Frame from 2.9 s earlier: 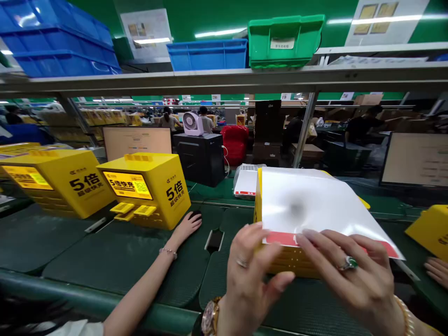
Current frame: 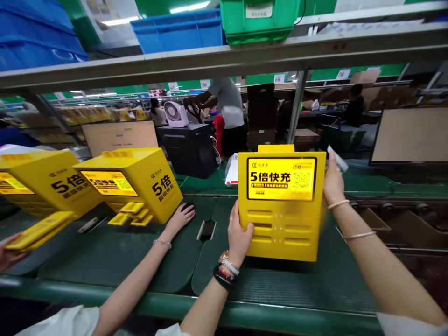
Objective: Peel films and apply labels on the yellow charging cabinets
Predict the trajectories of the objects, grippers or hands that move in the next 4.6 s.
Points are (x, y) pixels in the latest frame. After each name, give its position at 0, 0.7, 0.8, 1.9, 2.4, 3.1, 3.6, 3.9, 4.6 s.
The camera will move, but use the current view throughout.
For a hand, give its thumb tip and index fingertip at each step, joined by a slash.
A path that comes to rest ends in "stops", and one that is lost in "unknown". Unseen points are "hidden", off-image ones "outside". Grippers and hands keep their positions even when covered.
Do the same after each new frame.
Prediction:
yellow charging cabinet: (281, 205) (279, 193) (278, 193) (276, 192) stops
red label strip: (337, 160) (267, 194) (264, 193) (260, 191) (261, 191) (262, 190) (273, 191) (275, 190) (275, 186)
left hand: (246, 223)/(237, 202) (248, 210)/(239, 190) (248, 210)/(239, 191) (249, 209)/(240, 190) (249, 209)/(240, 190) (248, 209)/(251, 189) (248, 209)/(250, 188) (248, 208)/(250, 188) (248, 203)/(248, 186)
right hand: (318, 165)/(329, 152) (268, 193)/(270, 196) (264, 191)/(267, 195) (261, 188)/(263, 192) (261, 188)/(263, 192) (260, 188)/(263, 191) (262, 188)/(265, 180) (288, 187)/(293, 182) (298, 184)/(298, 176)

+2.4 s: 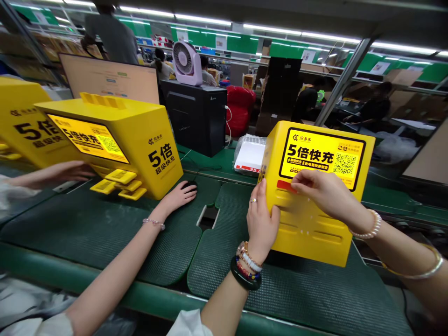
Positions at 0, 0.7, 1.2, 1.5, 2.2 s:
red label strip: (293, 188) (295, 188) (310, 192) (314, 191) (311, 185)
left hand: (270, 207)/(263, 180) (270, 206)/(280, 183) (270, 206)/(279, 182) (270, 205)/(278, 182) (270, 199)/(275, 177)
right hand: (294, 184)/(295, 189) (293, 184)/(295, 189) (294, 184)/(300, 175) (337, 192)/(338, 185) (346, 189)/(344, 179)

